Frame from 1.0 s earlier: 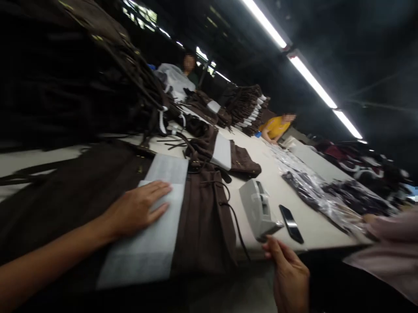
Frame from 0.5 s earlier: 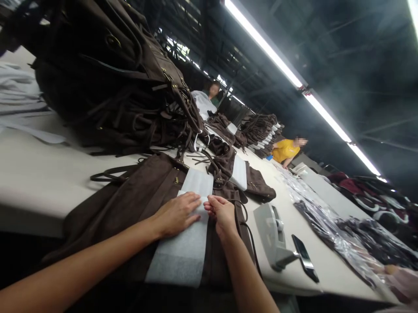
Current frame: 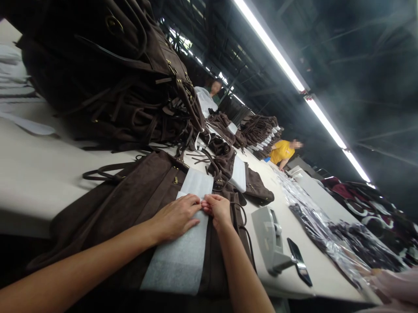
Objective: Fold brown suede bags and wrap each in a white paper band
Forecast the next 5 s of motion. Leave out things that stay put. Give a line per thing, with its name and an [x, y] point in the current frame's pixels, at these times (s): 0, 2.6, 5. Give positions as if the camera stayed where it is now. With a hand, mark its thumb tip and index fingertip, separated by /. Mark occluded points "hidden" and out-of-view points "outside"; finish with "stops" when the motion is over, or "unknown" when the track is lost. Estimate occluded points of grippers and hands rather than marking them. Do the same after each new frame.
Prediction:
piece of clear tape: hidden [285, 271] [197, 193]
right hand: [204, 195]/[206, 197] [289, 273]/[285, 276] [291, 244]/[289, 251]

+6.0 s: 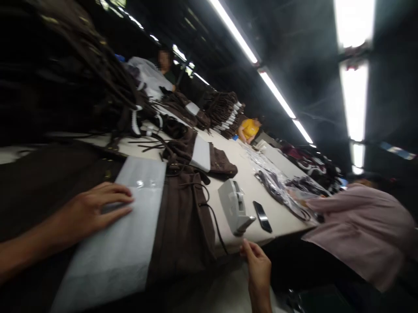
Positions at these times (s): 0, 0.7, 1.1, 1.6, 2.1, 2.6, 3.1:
piece of clear tape: [243, 241] [120, 192] [125, 196] [122, 196] [120, 195] [122, 187] [122, 187]
left hand: [134, 210]/[134, 206] [109, 220]/[111, 211] [113, 218]/[111, 212] [114, 220]/[111, 212] [114, 217]/[112, 211] [116, 220]/[128, 193] [77, 215]/[96, 189]
right hand: [243, 239]/[243, 244] [125, 181]/[122, 186] [121, 191]/[122, 190] unknown

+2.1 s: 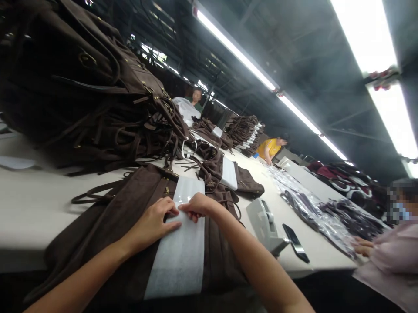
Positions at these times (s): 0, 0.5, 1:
left hand: [180, 222]/[177, 217] [180, 224]/[187, 204] [161, 217]/[168, 200]
right hand: [178, 209]/[187, 210] [204, 231]/[202, 215] [225, 222]/[219, 211]

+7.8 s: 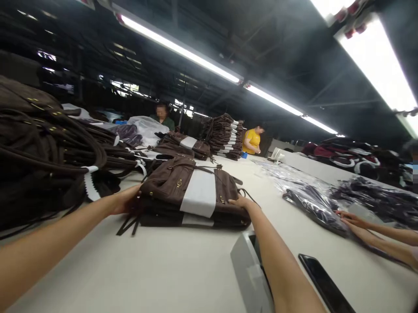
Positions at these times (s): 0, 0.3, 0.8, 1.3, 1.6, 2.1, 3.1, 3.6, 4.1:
brown suede bag with white paper band: [193, 189] [196, 190] [199, 192] [199, 192] [197, 192] [198, 192] [201, 187] [197, 188] [196, 189]
left hand: [152, 182]/[152, 198] [149, 186]/[152, 191] [176, 194]/[173, 180] [172, 201]/[168, 190] [172, 202]/[169, 193] [167, 208]/[177, 200] [174, 188]/[176, 186] [178, 203]/[183, 195] [172, 216]/[181, 206]
right hand: [228, 199]/[235, 193] [235, 198]/[236, 191] [196, 187]/[203, 180] [197, 191]/[204, 185] [219, 194]/[226, 196] [225, 201]/[225, 199] [222, 194]/[220, 195] [221, 214]/[214, 208] [234, 198]/[233, 190]

